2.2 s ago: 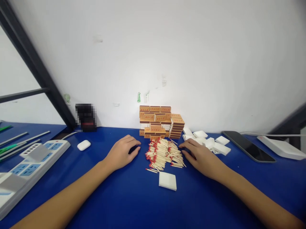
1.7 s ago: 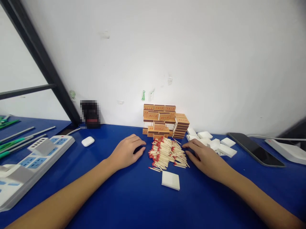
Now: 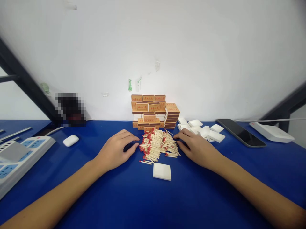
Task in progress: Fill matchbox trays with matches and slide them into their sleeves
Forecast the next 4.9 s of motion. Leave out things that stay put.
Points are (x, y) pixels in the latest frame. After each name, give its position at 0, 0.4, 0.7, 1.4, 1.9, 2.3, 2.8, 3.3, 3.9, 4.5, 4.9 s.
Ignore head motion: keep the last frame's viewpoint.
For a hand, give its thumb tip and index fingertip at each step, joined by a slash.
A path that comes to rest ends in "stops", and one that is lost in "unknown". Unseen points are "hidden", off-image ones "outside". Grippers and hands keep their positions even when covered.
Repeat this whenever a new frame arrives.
white matchbox tray: (162, 172) (162, 172) (162, 172) (162, 172) (160, 161) (159, 154) (160, 155) (149, 143) (158, 154) stops
small bunch of red-tipped matches: hidden hidden hidden (169, 136) (165, 147) (161, 153) (159, 160) (150, 146) (158, 159) stops
small bunch of red-tipped matches: hidden hidden hidden hidden hidden hidden hidden hidden (170, 140) (172, 137) (161, 150)
left hand: (137, 144)/(140, 142) (138, 145)/(142, 143) (148, 158)/(151, 151) (157, 180)/(157, 160) (155, 168)/(154, 158) (154, 162)/(151, 151) (155, 165)/(153, 150) (146, 150)/(142, 143) (152, 163)/(152, 150) stops
right hand: (179, 141)/(173, 140) (175, 140)/(171, 140) (173, 142)/(170, 141) (174, 139)/(173, 141) (170, 149)/(168, 150) (167, 155)/(164, 155) (168, 158)/(163, 158) (177, 140)/(174, 140) (173, 140)/(172, 141) (177, 137)/(174, 139) (168, 152)/(164, 152)

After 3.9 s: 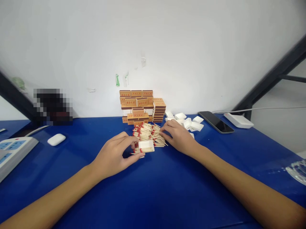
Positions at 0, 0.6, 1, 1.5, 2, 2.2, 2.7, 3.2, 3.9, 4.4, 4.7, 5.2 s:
white matchbox tray: (146, 146) (146, 145) (147, 147) (148, 147) (151, 151) (152, 152) (151, 152) (150, 165) stops
small bunch of red-tipped matches: (158, 132) (159, 129) (149, 141) (149, 147) (151, 149) (151, 151) hidden hidden hidden hidden hidden hidden
left hand: (142, 153)/(141, 143) (142, 153)/(141, 142) (143, 153)/(141, 143) (144, 155)/(142, 144) (146, 159)/(146, 145) (146, 160)/(146, 147) (145, 159)/(145, 146) (146, 172)/(139, 164) (145, 172)/(143, 162) (145, 171)/(144, 162) (145, 170)/(144, 161) (146, 168)/(144, 159)
right hand: (161, 132)/(160, 133) (164, 129)/(162, 131) (155, 143)/(152, 143) (157, 147)/(152, 147) (154, 149)/(151, 150) (154, 151)/(149, 151) (154, 154)/(156, 151) (155, 161)/(154, 160) (164, 141)/(163, 141) (162, 146)/(162, 147) (162, 148)/(165, 150) (163, 146)/(169, 150)

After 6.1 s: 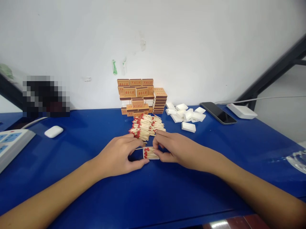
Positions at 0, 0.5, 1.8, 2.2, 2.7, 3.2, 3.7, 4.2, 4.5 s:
small bunch of red-tipped matches: hidden hidden hidden hidden hidden hidden hidden (150, 136) (156, 133)
right hand: (156, 152)/(159, 153) (161, 159)/(161, 160) (153, 154)/(153, 157) (153, 156)/(150, 158) (156, 148)/(154, 151) (154, 138)/(151, 138) (142, 140)/(146, 139) (151, 137)/(155, 138) (155, 135)/(162, 136)

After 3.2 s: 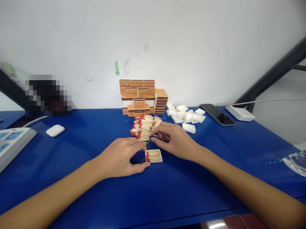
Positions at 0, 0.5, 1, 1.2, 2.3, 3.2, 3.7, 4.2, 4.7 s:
white matchbox tray: (153, 156) (153, 156) (153, 156) (152, 154) (150, 149) stops
small bunch of red-tipped matches: hidden hidden (151, 137) (157, 133) (151, 147) (150, 148) hidden hidden hidden
left hand: (148, 163)/(145, 154) (147, 163)/(143, 156) (146, 162)/(144, 154) (146, 160)/(144, 151) (145, 155)/(142, 148) stops
right hand: (154, 138)/(152, 138) (143, 140)/(147, 139) (151, 138)/(156, 139) (156, 136)/(163, 137) (153, 148)/(153, 147) (154, 146)/(156, 149) (154, 148)/(155, 151) (153, 148)/(159, 149) (155, 146)/(157, 149)

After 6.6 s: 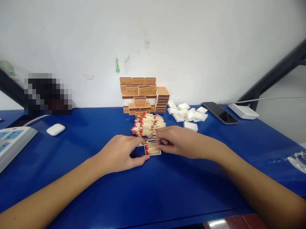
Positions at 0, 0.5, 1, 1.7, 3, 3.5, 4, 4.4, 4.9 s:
small bunch of red-tipped matches: hidden hidden hidden hidden (155, 138) (156, 137) (152, 140) (154, 137) (151, 145)
right hand: (160, 146)/(164, 149) (156, 148)/(160, 150) (156, 146)/(158, 148) (156, 147)/(156, 150) (159, 137)/(164, 140) (162, 136)/(165, 139) (155, 140)/(157, 142) (158, 137)/(163, 140) (158, 145)/(159, 147)

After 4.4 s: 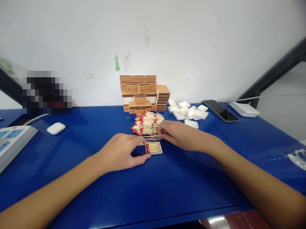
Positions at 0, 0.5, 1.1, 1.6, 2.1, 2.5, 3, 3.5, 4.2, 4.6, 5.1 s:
small bunch of red-tipped matches: (155, 135) (152, 143) (152, 145) hidden hidden hidden hidden hidden hidden hidden hidden
small bunch of red-tipped matches: hidden hidden hidden hidden hidden hidden hidden hidden (155, 132) (151, 145) (151, 147)
left hand: (148, 155)/(145, 146) (147, 152)/(143, 146) (148, 153)/(140, 148) (147, 152)/(141, 148) (147, 153)/(138, 150) (147, 153)/(139, 149) (147, 153)/(143, 146) (147, 153)/(143, 146) (147, 152)/(144, 145) (147, 153)/(141, 148) (146, 153)/(142, 148)
right hand: (159, 135)/(164, 138) (159, 143)/(159, 145) (155, 144)/(157, 145) (154, 143)/(156, 146) (152, 148)/(154, 148) (153, 147)/(155, 149) (157, 143)/(157, 145) (156, 145)/(158, 147) (160, 130)/(162, 134) (159, 148)/(157, 151) (157, 149)/(156, 150)

